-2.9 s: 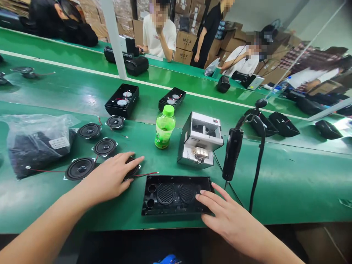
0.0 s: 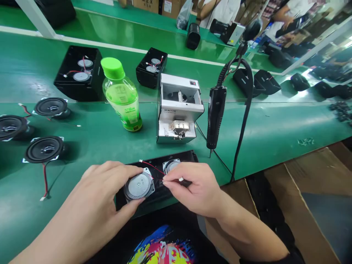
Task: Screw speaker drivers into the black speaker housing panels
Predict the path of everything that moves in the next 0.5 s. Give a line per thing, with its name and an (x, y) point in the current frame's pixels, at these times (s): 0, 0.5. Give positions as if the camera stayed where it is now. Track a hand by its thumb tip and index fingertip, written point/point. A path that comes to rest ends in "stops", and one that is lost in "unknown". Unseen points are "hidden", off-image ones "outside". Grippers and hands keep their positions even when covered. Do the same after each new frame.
left hand: (143, 192)/(144, 175) (137, 187)/(146, 176)
right hand: (162, 183)/(162, 187) (176, 167)/(175, 170)

